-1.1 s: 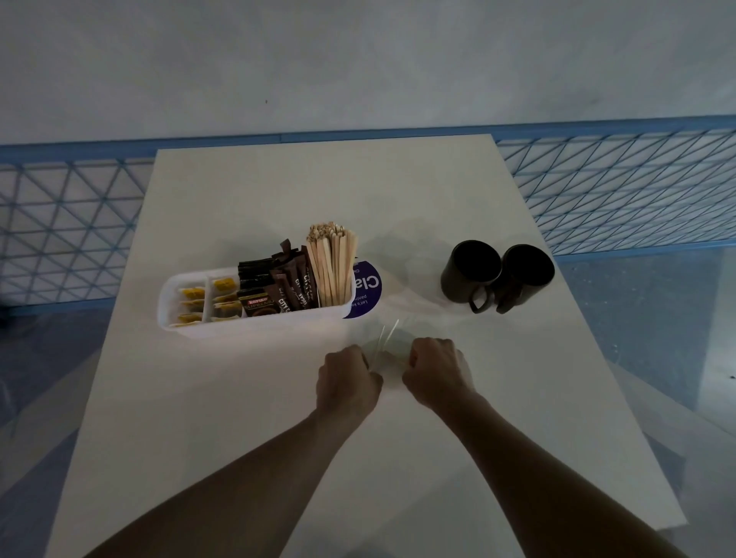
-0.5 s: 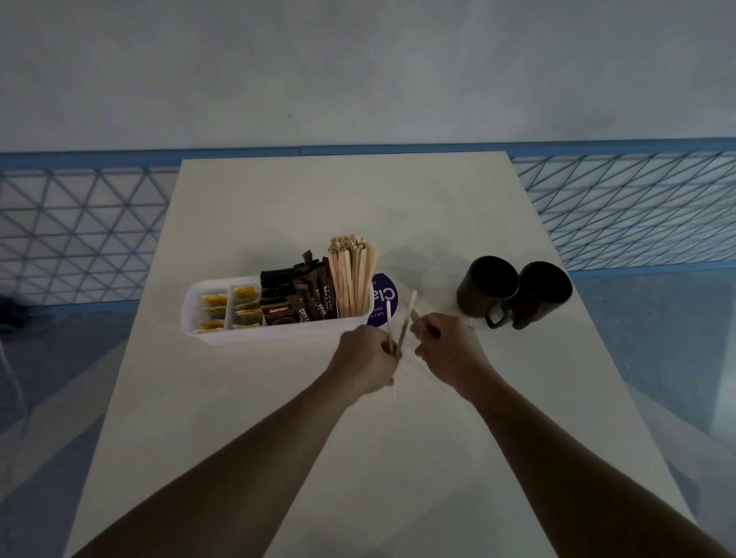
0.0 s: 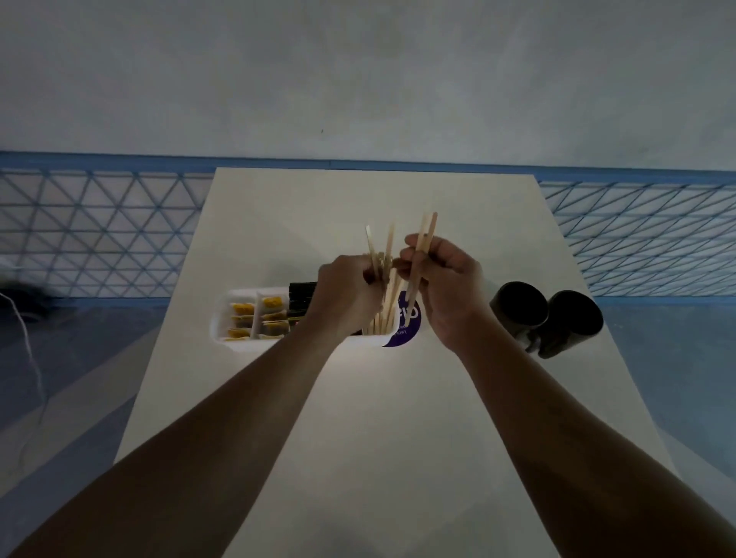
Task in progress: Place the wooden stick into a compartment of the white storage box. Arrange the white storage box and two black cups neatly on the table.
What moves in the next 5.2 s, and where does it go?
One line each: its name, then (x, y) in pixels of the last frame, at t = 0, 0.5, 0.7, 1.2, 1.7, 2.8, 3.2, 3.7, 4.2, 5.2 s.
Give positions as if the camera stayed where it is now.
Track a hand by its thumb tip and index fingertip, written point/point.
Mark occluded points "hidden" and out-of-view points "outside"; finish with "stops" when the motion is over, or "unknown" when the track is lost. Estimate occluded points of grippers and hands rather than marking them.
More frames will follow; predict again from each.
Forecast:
small bunch of wooden stir sticks: (381, 267) (376, 291) (376, 293) hidden hidden hidden hidden hidden hidden hidden
small bunch of wooden stir sticks: (419, 265) (395, 283) (391, 288) hidden hidden hidden hidden hidden hidden hidden
white storage box: (297, 319) (297, 319) (297, 319) (297, 319) (297, 319) (308, 321) (310, 306) (302, 232) (300, 193) (301, 184)
left hand: (385, 275)/(389, 282) (377, 300)/(375, 306) (378, 301)/(376, 308) (364, 277)/(365, 281) (307, 285)/(309, 279) (275, 344)/(229, 315) (273, 329)/(230, 298) (271, 248)/(229, 226) (271, 206)/(237, 188) (275, 193)/(241, 182)
right hand: (417, 264)/(405, 247) (397, 288)/(381, 274) (391, 293)/(376, 284) (401, 285)/(395, 267) (401, 305)/(407, 286) (350, 340)/(381, 300) (350, 327)/(378, 297) (340, 246)/(370, 219) (330, 203)/(356, 185) (329, 191)/(357, 170)

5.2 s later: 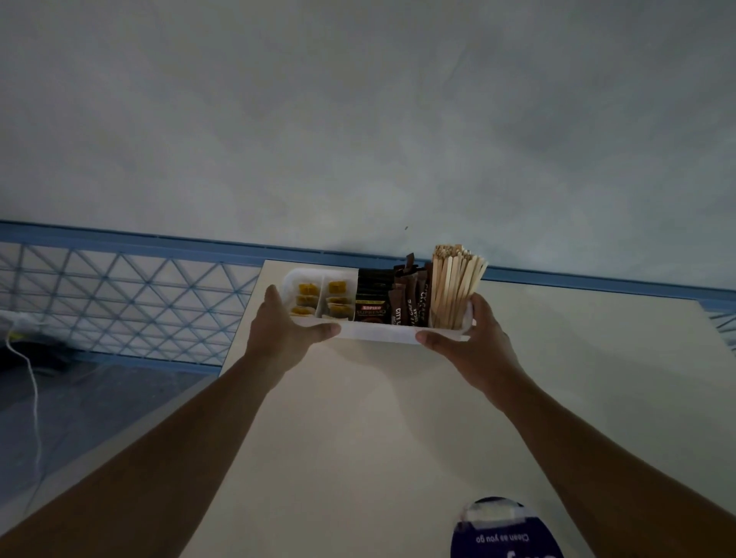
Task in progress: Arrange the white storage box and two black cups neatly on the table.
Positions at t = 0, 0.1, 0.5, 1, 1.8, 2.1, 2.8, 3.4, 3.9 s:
black cup: outside outside outside outside outside outside outside (610, 480) (536, 369)
black cup: outside outside outside outside outside outside outside (729, 514) (626, 381)
left hand: (341, 327)/(294, 299) (339, 333)/(290, 300) (354, 363)/(310, 315) (599, 546)/(547, 478) outside outside outside outside (574, 410)/(589, 435)
right hand: (420, 334)/(459, 296) (424, 337)/(471, 293) (463, 359)/(502, 319) (668, 515)/(661, 469) outside outside outside outside (657, 419)/(640, 444)

